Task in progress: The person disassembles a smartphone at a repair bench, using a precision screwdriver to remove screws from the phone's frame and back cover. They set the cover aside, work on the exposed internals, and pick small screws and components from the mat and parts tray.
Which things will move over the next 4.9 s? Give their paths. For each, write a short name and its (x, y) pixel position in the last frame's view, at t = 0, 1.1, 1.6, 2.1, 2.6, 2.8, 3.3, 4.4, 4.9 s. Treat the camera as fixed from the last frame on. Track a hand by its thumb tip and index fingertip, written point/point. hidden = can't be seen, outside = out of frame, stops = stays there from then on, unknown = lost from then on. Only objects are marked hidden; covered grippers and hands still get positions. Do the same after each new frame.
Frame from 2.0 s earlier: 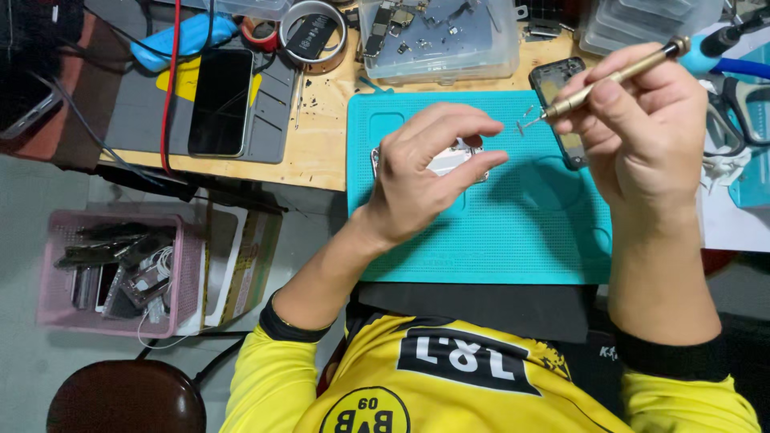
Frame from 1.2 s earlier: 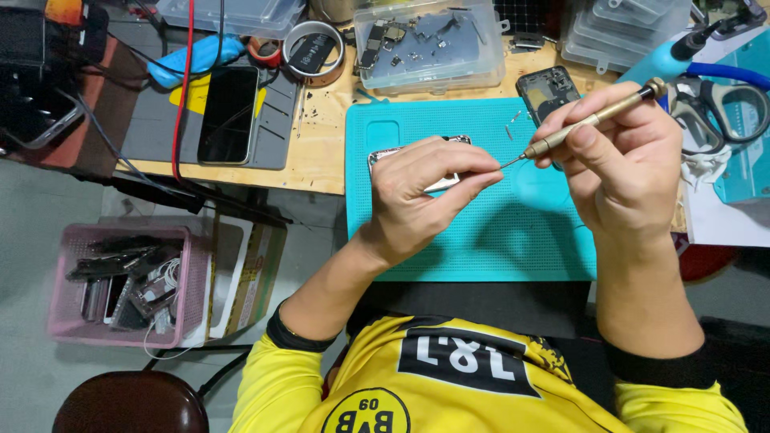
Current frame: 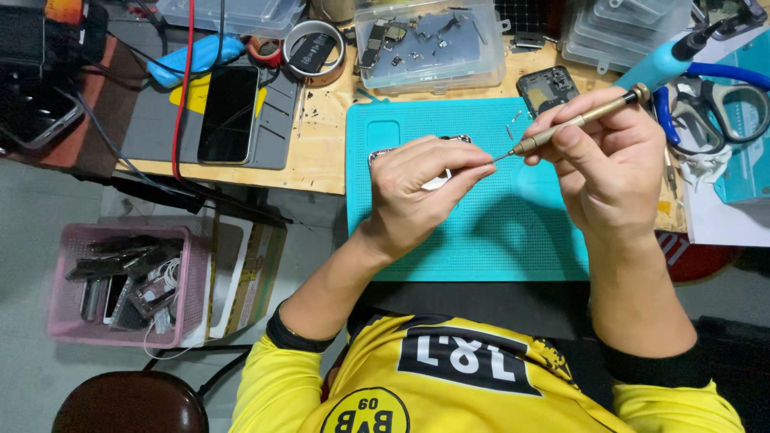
gold precision screwdriver: (575, 123) (566, 127) (561, 131) (565, 132) (565, 133) (564, 134) (517, 120) (500, 120) (481, 120)
left hand: (489, 166)/(482, 159) (479, 167)/(470, 160) (476, 167)/(469, 161) (476, 165)/(470, 155) (474, 164)/(471, 154) (472, 167)/(469, 155) (452, 184)/(446, 130) stops
right hand: (564, 128)/(566, 122) (554, 133)/(558, 128) (549, 134)/(553, 129) (549, 139)/(557, 130) (546, 140)/(555, 130) (545, 140)/(554, 130) (503, 133)/(526, 93) (490, 124)/(514, 92) (475, 126)/(474, 87)

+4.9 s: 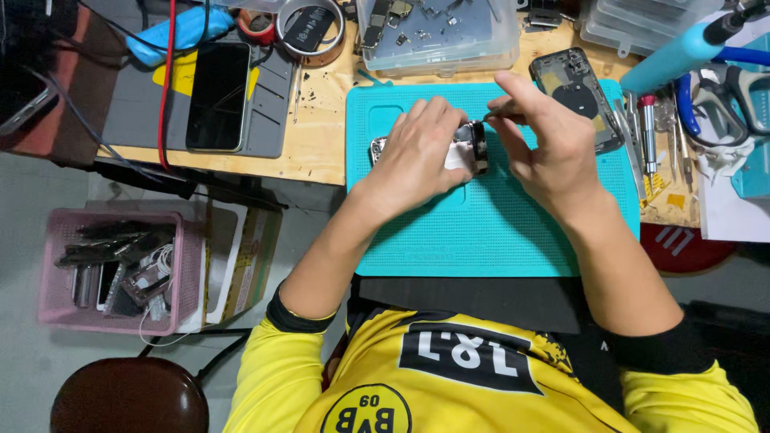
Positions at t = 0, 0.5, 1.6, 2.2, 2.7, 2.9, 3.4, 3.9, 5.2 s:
gold precision screwdriver: (505, 111) (496, 101) (493, 98) (563, 32) outside outside (542, 21) (557, 75) (570, 96)
left hand: (463, 178)/(464, 120) (464, 178)/(459, 126) (464, 180)/(453, 132) (458, 175)/(455, 125) (450, 149)/(437, 93) (437, 138)/(424, 90) (440, 104)/(426, 72) (469, 132)/(462, 121) (463, 142)/(449, 119)
right hand: (496, 117)/(501, 71) (498, 99)/(491, 66) (492, 107)/(484, 64) (537, 46)/(548, 29) outside outside (535, 13)/(546, 10) (552, 70)/(558, 66) (558, 92)/(580, 85)

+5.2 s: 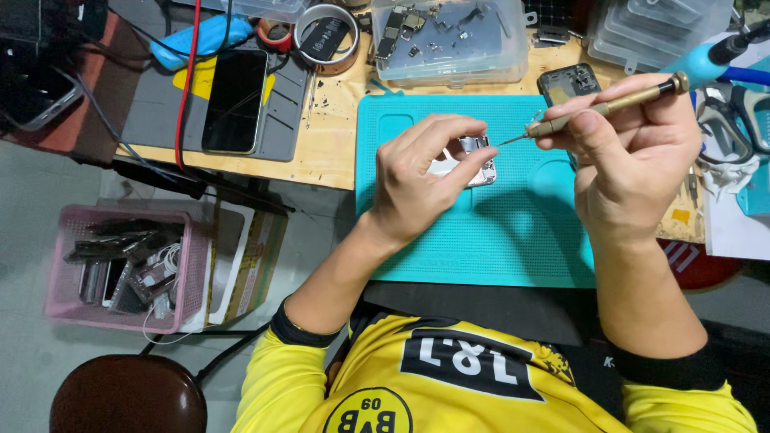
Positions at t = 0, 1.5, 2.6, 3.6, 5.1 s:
gold precision screwdriver: (598, 112) (517, 134) (513, 134) (516, 134) (591, 61)
left hand: (490, 153)/(477, 131) (472, 185)/(479, 154) (477, 188)/(483, 159) (478, 191)/(484, 164) (476, 185)/(476, 122)
right hand: (586, 108)/(608, 101) (507, 141)/(524, 101) (507, 139)/(509, 93) (503, 135)/(515, 99) (567, 66)/(583, 60)

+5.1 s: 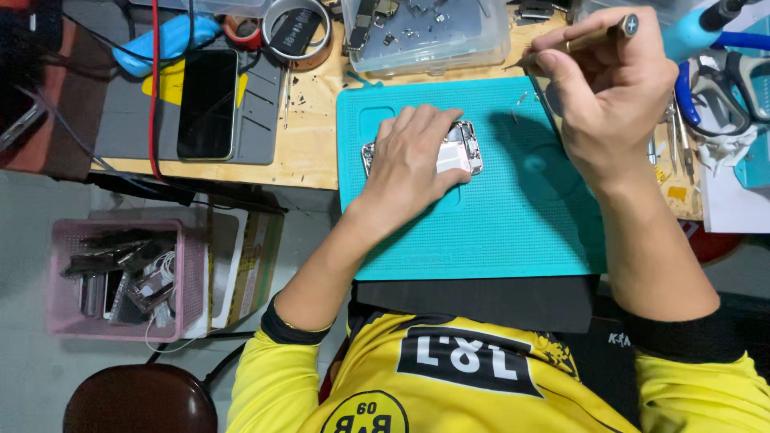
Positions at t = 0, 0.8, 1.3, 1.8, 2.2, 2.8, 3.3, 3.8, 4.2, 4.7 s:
gold precision screwdriver: (580, 42) outside outside (532, 24) (554, 92) (562, 111) (558, 111) (560, 117) (555, 117) (500, 126)
opened pink-white phone frame: (423, 155) (412, 161) stops
left hand: (465, 180)/(460, 114) (401, 123)/(381, 91) (405, 130)/(389, 107) (419, 127)/(405, 98) (465, 163)/(456, 150) (461, 168)/(454, 164) (458, 165)/(448, 163) (463, 165)/(453, 163) (456, 179)/(435, 125) (433, 197)/(433, 163)
right hand: (554, 49)/(571, 41) outside (477, 4)/outside (519, 29)/outside (545, 98)/(593, 26) (547, 114)/(611, 43) (545, 116)/(608, 40) (543, 122)/(609, 60) (544, 116)/(605, 63) (492, 132)/(522, 83)

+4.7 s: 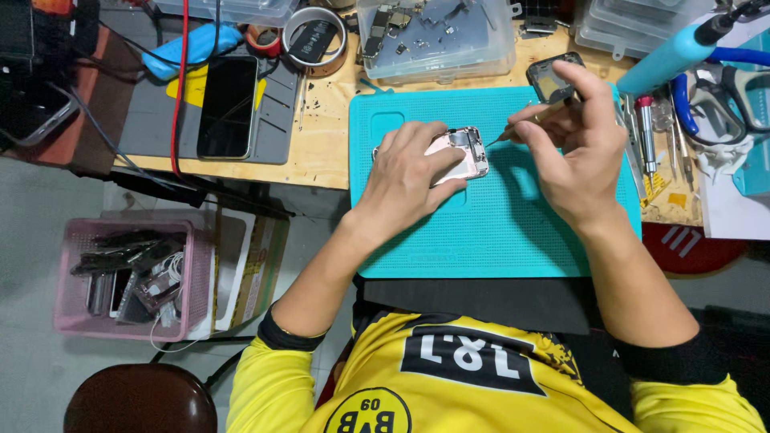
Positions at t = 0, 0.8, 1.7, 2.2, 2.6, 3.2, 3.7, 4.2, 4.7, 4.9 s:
gold precision screwdriver: (533, 117) (512, 129) (494, 127) (495, 129) (492, 131) outside outside (589, 100) (610, 135) (614, 138)
left hand: (460, 189)/(462, 154) (457, 185)/(470, 151) (456, 185)/(465, 156) (459, 184)/(466, 159) (460, 184)/(461, 161) (459, 177)/(458, 128) (410, 109)/(402, 91) (479, 144)/(471, 123) (502, 162)/(495, 153) (499, 162)/(494, 152)
right hand: (523, 123)/(557, 74) (499, 134)/(513, 83) (482, 141)/(485, 92) (484, 133)/(487, 94) (492, 145)/(479, 105) (504, 6)/outside outside (572, 111)/(603, 83) (590, 146)/(626, 115) (592, 148)/(635, 118)

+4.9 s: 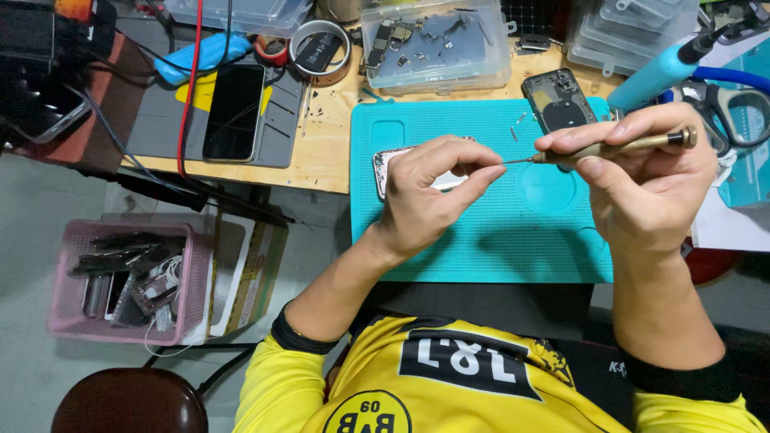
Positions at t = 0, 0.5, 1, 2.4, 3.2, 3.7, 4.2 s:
gold precision screwdriver: (604, 149) (601, 149) (600, 151) (520, 126) (497, 130) (487, 122) (488, 126)
left hand: (498, 169)/(493, 161) (495, 169)/(494, 158) (494, 168)/(493, 160) (463, 186)/(462, 148) (464, 184)/(467, 152) (463, 187)/(466, 158) (463, 186)/(466, 161)
right hand: (584, 158)/(623, 131) (582, 158)/(620, 131) (576, 159)/(613, 133) (515, 133)/(541, 91) (495, 137)/(502, 91) (484, 132)/(474, 83) (483, 138)/(479, 85)

